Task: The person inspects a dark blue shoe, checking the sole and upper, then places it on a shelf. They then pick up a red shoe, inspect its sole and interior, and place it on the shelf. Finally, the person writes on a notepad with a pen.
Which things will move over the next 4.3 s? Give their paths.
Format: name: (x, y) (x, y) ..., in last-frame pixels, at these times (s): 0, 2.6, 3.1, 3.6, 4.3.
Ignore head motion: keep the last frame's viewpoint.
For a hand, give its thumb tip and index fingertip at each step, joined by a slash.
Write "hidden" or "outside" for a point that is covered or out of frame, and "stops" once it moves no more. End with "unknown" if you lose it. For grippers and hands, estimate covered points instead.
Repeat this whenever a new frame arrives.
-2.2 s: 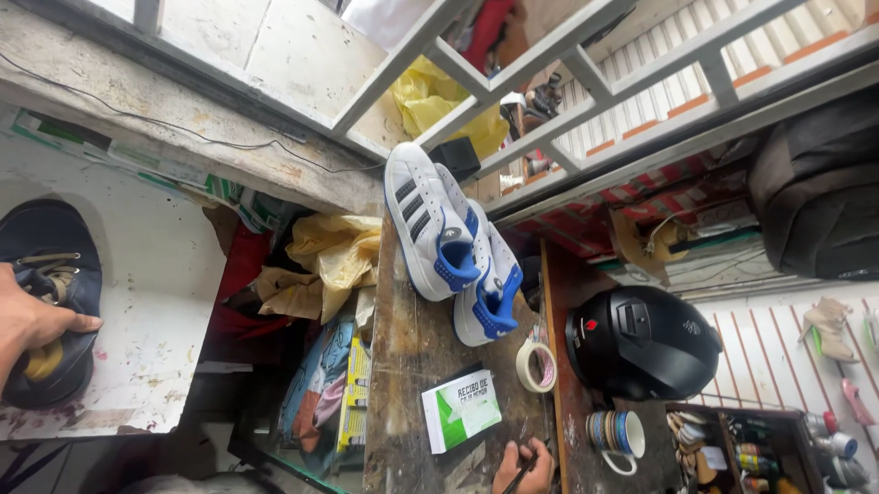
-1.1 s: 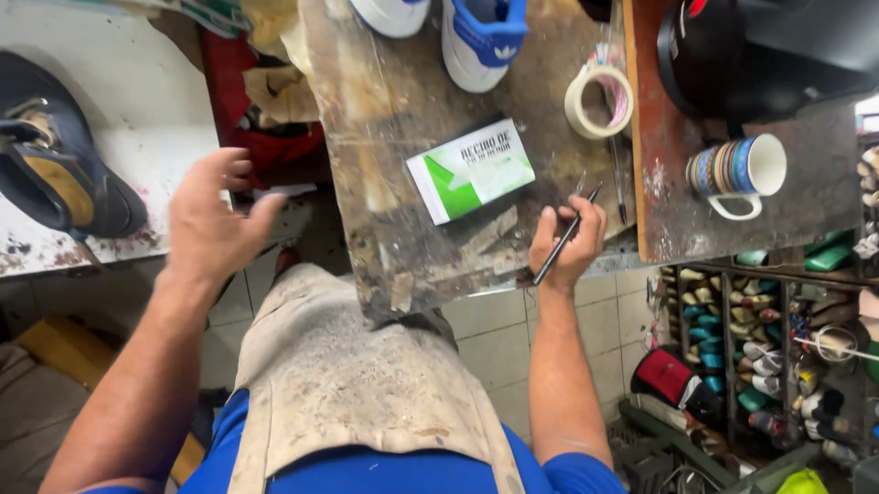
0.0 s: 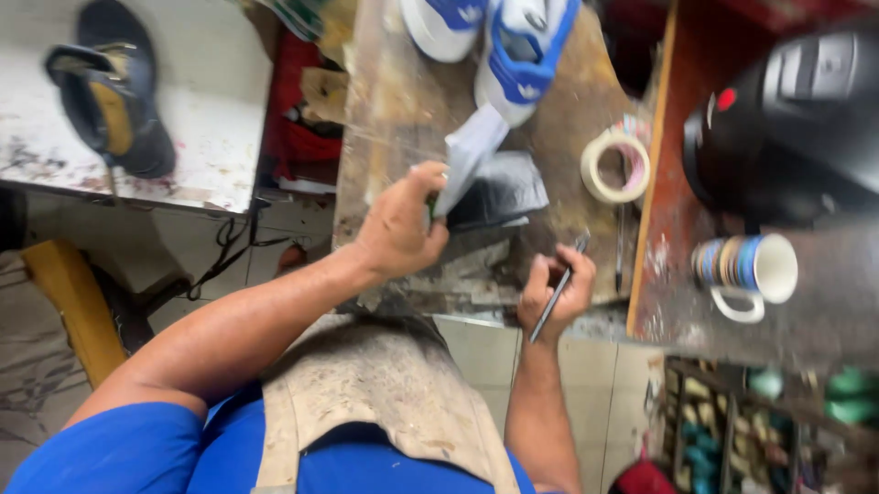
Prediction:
red sneaker with loose sole: hidden outside (128, 132) (31, 203) (13, 199)
receipt notepad: (483, 178) (396, 222) stops
black pen: (558, 290) (490, 216) stops
left hand: (436, 217)/(437, 184) outside (131, 151)/(119, 125) outside outside
right hand: (542, 254)/(560, 249) (434, 301)/(456, 276) (154, 187)/(147, 77) (199, 203)/(120, 109) (182, 177)/(137, 124)

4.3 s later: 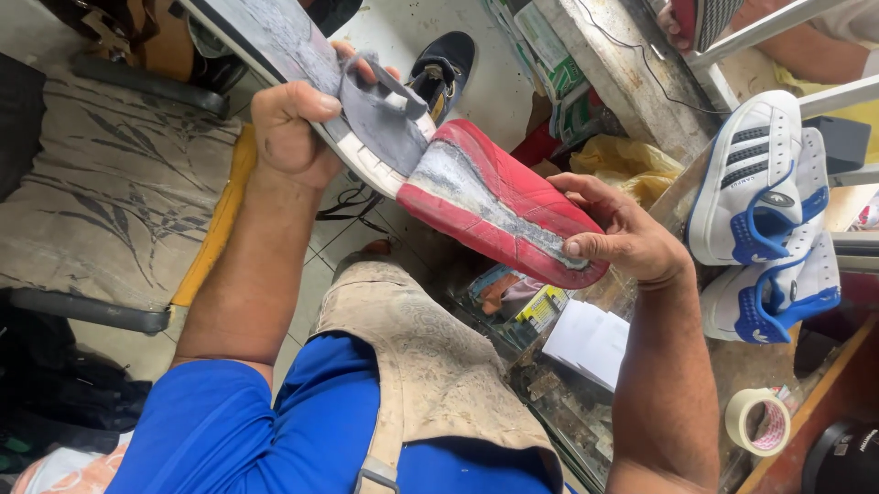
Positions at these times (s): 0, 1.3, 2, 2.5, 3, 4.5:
red sneaker with loose sole: (488, 199) (474, 223) (470, 152) (446, 145) (471, 150) hidden
red sneaker: (703, 21) (703, 21) (703, 21) (703, 21) (703, 21) (558, 67)
left hand: (325, 112)/(361, 69) (353, 175)/(364, 109) (462, 193)/(447, 145) (439, 162)/(461, 167) (474, 168)/(454, 148) (513, 136)/(474, 92)
right hand: (570, 249)/(547, 187) (563, 250)/(551, 195) (447, 250)/(453, 227) (484, 258)/(499, 192) (526, 335)/(551, 306) (542, 197)/(528, 129)

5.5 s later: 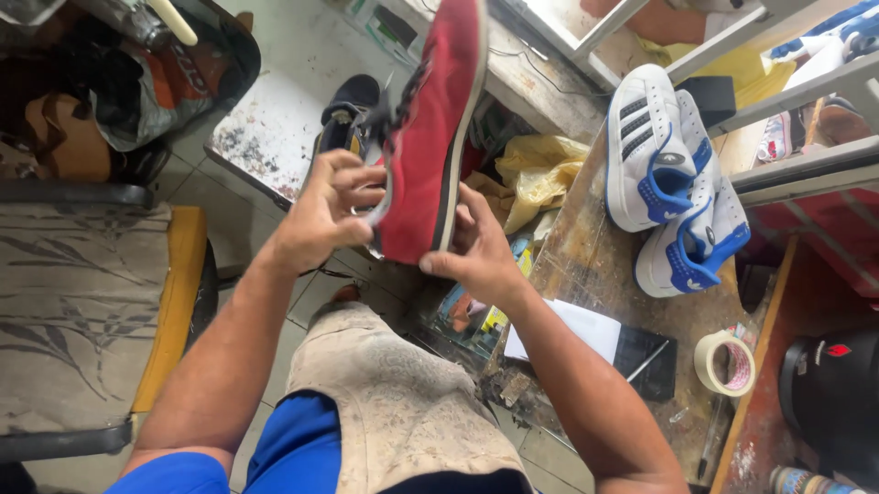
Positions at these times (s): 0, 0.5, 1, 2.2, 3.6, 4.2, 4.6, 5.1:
red sneaker: (433, 130) (381, 198) (395, 194) (367, 182) (354, 146) (392, 133) (398, 127) (369, 161)
left hand: (379, 236)/(363, 163) (409, 200)/(358, 117) (381, 215)/(389, 147) (379, 206)/(357, 177) (333, 169)/(328, 162) (383, 125)/(382, 126) (408, 162)/(426, 156) (402, 257)/(417, 242)
right hand: (413, 265)/(441, 178) (425, 223)/(433, 174) (443, 205)/(444, 160) (399, 294)/(408, 203) (488, 338)/(483, 297) unknown

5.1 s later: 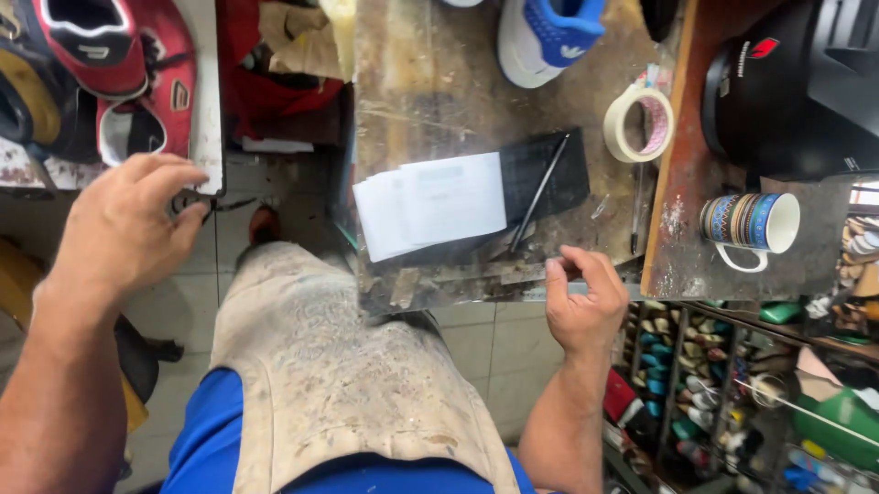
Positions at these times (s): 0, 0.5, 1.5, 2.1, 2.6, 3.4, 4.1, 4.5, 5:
receipt notepad: (470, 195) (508, 187) (514, 188) (498, 189) (484, 221) (490, 214) (485, 207) (482, 209) (484, 217)
black pen: (540, 192) (562, 198) (630, 250) (640, 179) (625, 206) (627, 249) (620, 215) stops
clear pen with black cap: (636, 217) (636, 217) (636, 217) (636, 217) (636, 217) (636, 217) (656, 173) (649, 205) (637, 240)
left hand: (199, 202)/(203, 172) (462, 244)/(471, 153) (488, 133)/(442, 98) (488, 248)/(503, 173) (471, 293)/(472, 239) (508, 260)/(475, 251) (499, 246)/(486, 231) (503, 240)/(489, 222) (503, 255)/(491, 239)
right hand: (557, 255)/(559, 247) (553, 207)/(536, 182) (594, 241)/(613, 225) (622, 157)/(639, 144) (592, 193)/(608, 179) (618, 230)/(613, 213) (636, 204)/(632, 186) (634, 229)/(627, 208) (628, 237)/(648, 215)

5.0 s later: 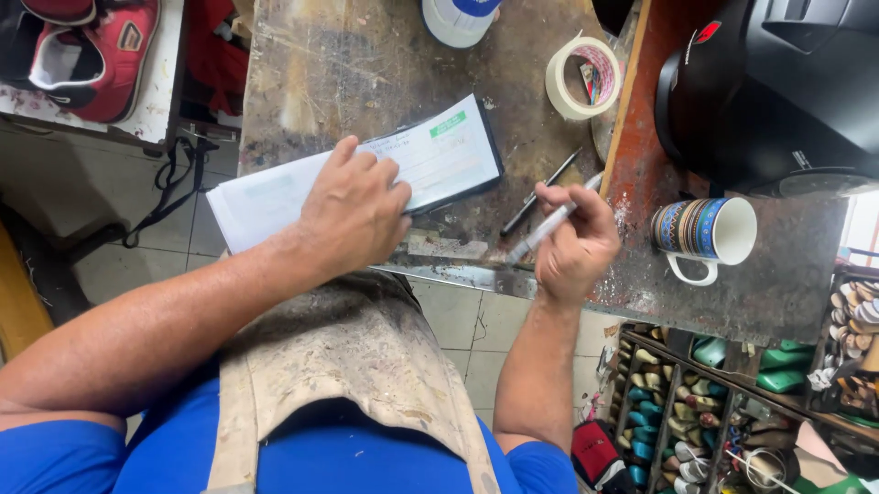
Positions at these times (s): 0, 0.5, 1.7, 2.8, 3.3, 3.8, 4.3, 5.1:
receipt notepad: (385, 172) (382, 171) (367, 164) (359, 173) stops
clear pen with black cap: (554, 220) (485, 198) (459, 172) (453, 191) (432, 185) (432, 186) (439, 186) (439, 184)
left hand: (403, 217)/(391, 197) (383, 260)/(392, 201) (355, 268)/(383, 201) (349, 272)/(377, 204) stops
right hand: (546, 217)/(562, 189) (448, 192)/(444, 189) (411, 158)/(425, 163) (422, 164)/(427, 171) (397, 168)/(405, 174) (402, 171)/(405, 177) (409, 170)/(413, 177) (411, 170)/(414, 176)

